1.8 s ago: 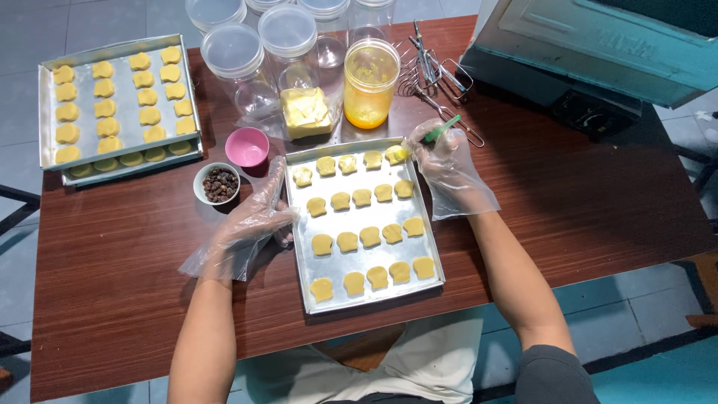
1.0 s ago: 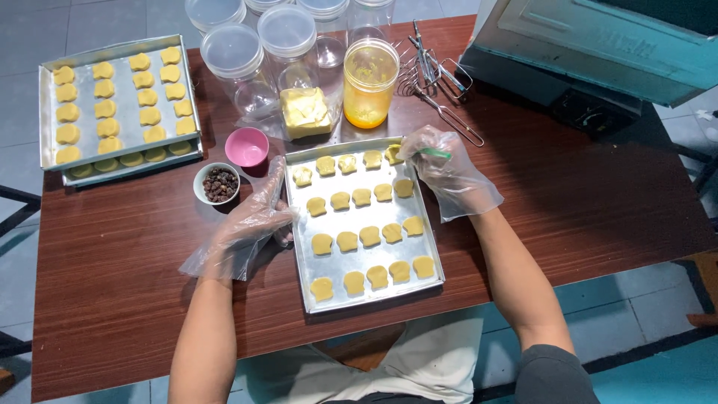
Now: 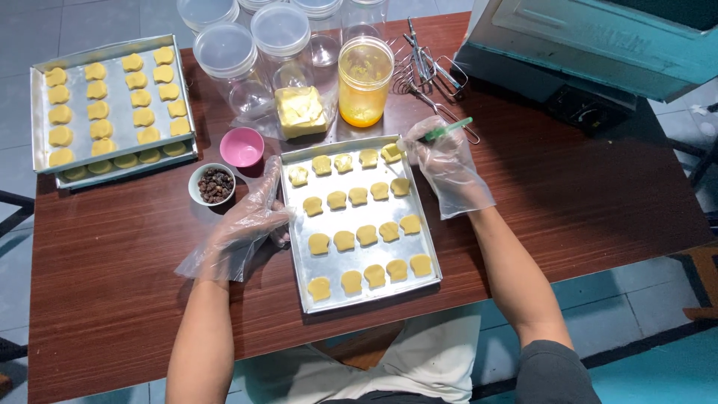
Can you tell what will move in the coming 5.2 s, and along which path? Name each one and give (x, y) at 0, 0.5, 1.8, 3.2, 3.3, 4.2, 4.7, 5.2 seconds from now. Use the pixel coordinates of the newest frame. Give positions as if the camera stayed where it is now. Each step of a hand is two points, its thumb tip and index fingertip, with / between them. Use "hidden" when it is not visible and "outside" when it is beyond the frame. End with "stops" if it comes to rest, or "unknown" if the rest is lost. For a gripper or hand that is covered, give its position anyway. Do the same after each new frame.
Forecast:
small green-handled pastry brush: (432, 135) (425, 143) (425, 142) (425, 153) (426, 151) (425, 145) (426, 149) (428, 151)
right hand: (400, 148)/(405, 145) (401, 149)/(401, 141) (404, 151)/(401, 148) (406, 163)/(403, 163) (407, 159)/(403, 161) (411, 152)/(408, 144) (404, 159)/(403, 157) (405, 160)/(404, 159)

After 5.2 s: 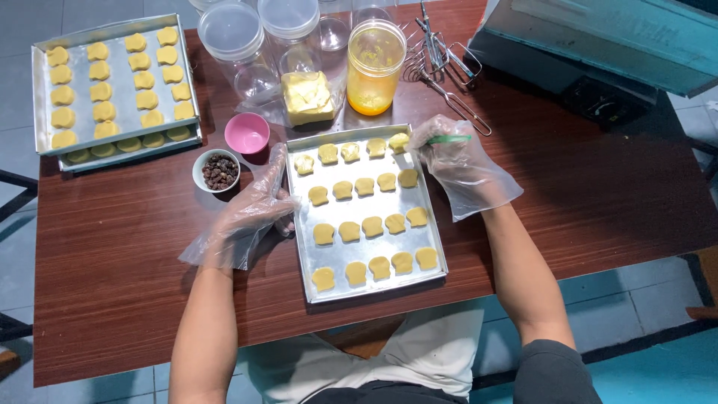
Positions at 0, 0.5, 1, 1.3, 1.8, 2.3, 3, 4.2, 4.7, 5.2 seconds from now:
right hand: (411, 148)/(410, 147) (410, 147)/(409, 146) (413, 145)/(411, 143) (412, 147)/(410, 146) (412, 146)/(410, 147) (407, 151)/(406, 152) (408, 129)/(413, 131) (406, 149)/(407, 154) (412, 150)/(411, 150) (411, 144)/(412, 150)

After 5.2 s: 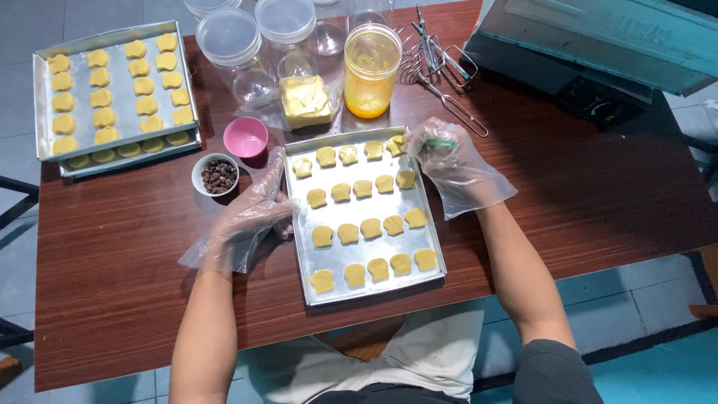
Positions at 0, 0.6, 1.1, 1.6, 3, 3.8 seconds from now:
small green-handled pastry brush: (426, 143) (421, 147) (421, 145) (413, 153) (434, 139) (428, 145)

